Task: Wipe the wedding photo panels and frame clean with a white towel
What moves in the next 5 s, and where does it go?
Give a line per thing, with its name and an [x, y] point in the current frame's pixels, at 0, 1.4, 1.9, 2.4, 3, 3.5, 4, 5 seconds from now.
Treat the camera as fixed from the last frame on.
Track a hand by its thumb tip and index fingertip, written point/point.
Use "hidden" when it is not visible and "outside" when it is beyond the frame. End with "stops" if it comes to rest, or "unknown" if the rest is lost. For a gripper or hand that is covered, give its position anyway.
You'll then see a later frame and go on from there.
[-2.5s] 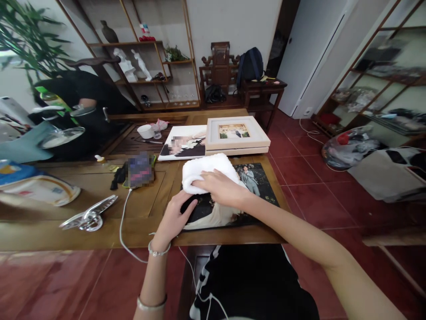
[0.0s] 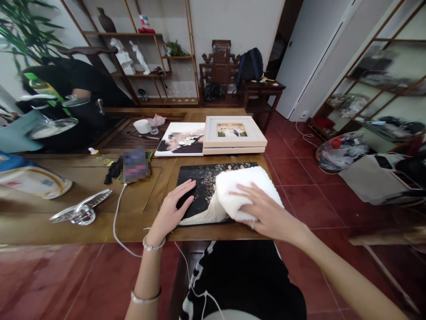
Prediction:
white fluffy towel: [248, 193] [235, 176] [238, 201] [232, 193] [230, 195] [230, 198] [223, 176] [221, 184]
right hand: [246, 219]/[237, 216] [231, 195]/[220, 190] [235, 229]/[222, 226] [229, 216]/[216, 211] [228, 222]/[213, 217] [227, 224]/[213, 218] [215, 199]/[207, 195] [212, 210]/[203, 206]

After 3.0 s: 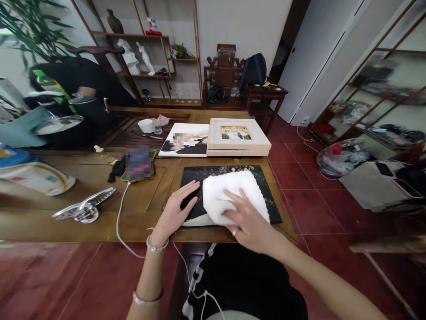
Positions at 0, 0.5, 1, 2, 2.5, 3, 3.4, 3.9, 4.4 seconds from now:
white fluffy towel: [234, 197] [234, 200] [227, 178] [225, 186] [225, 222] [224, 163] [212, 172] [259, 171] [258, 220]
right hand: [232, 224]/[217, 219] [231, 227]/[217, 220] [219, 201]/[210, 197] [216, 212]/[206, 208] [230, 261]/[218, 261] [222, 181]/[212, 174] [218, 185]/[198, 183] [264, 188]/[246, 181] [272, 250]/[256, 255]

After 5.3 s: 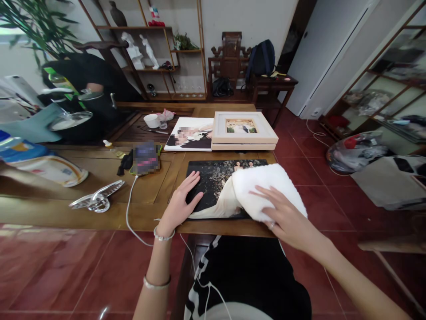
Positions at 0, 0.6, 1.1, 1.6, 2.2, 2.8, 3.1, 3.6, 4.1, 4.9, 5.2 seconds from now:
white fluffy towel: [268, 192] [256, 172] [255, 197] [240, 171] [245, 218] [230, 168] [237, 211] [241, 176] [218, 206] [207, 162] [228, 165]
right hand: [269, 218]/[259, 220] [247, 189]/[244, 186] [247, 224]/[238, 223] [232, 193]/[224, 188] [236, 249]/[228, 244] [220, 186]/[212, 181] [227, 244]/[220, 239] [228, 194]/[222, 189] [215, 242]/[208, 240] [216, 175]/[198, 173] [231, 176]/[215, 177]

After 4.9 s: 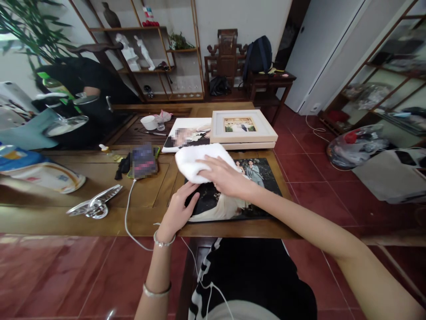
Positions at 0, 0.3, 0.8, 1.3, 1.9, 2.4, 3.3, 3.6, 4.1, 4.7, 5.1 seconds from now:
white fluffy towel: [205, 163] [227, 165] [276, 182] [269, 191] [265, 189] [263, 184] [258, 198] [243, 168] [244, 220] [226, 168] [238, 221]
right hand: [215, 176]/[197, 175] [231, 177]/[214, 178] [285, 204]/[261, 201] [280, 213]/[256, 211] [277, 212]/[251, 211] [273, 206]/[247, 201] [273, 226]/[241, 218] [249, 188]/[226, 180] [246, 252]/[226, 253] [228, 185]/[208, 178] [236, 249]/[224, 251]

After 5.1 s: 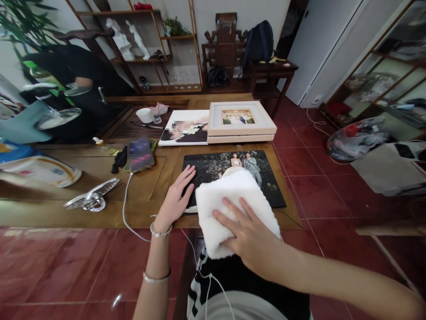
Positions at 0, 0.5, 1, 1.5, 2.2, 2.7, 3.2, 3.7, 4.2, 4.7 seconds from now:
white fluffy towel: [235, 212] [238, 159] [215, 207] [239, 166] [241, 158] [269, 195] [256, 166] [268, 191] [242, 170] [212, 176]
left hand: [194, 184]/[199, 170] [194, 184]/[199, 170] [177, 182]/[188, 164] [197, 188]/[199, 174] [198, 187]/[201, 174] [197, 187]/[201, 174] [198, 187]/[202, 174] [197, 187]/[201, 174] [198, 187]/[201, 174] [184, 180]/[186, 164]
right hand: [232, 240]/[220, 242] [237, 177]/[218, 169] [216, 232]/[206, 238] [244, 184]/[227, 183] [243, 174]/[225, 169] [281, 222]/[259, 224] [264, 185]/[243, 179] [276, 218]/[253, 215] [247, 192]/[224, 186] [214, 195]/[199, 197]

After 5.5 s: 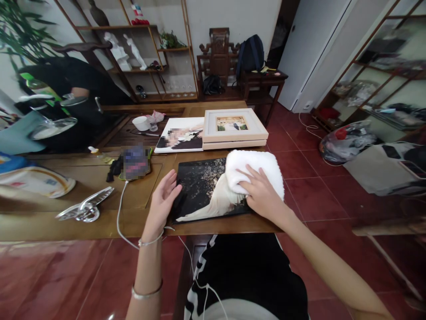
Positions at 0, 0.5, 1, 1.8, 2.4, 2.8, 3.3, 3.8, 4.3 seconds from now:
white fluffy towel: [254, 175] [218, 205] [344, 204] [345, 177] [265, 188] [264, 189] [265, 176] [253, 171] [267, 211]
dark wedding photo panel with white back and stand: [225, 188] [215, 210] [281, 134] [217, 188] [217, 186] [220, 188] stops
left hand: [181, 185]/[174, 169] [119, 209]/[131, 176] [192, 195]/[186, 178] [174, 179]/[177, 178] [191, 181]/[188, 176] [192, 187]/[180, 180] [192, 191]/[194, 177] stops
right hand: [254, 195]/[235, 187] [207, 238]/[197, 222] [275, 175]/[307, 163] [308, 193]/[323, 185] [264, 204]/[258, 214] [262, 205]/[256, 215] [265, 193]/[258, 203] [250, 189]/[239, 188] [277, 241]/[265, 248]

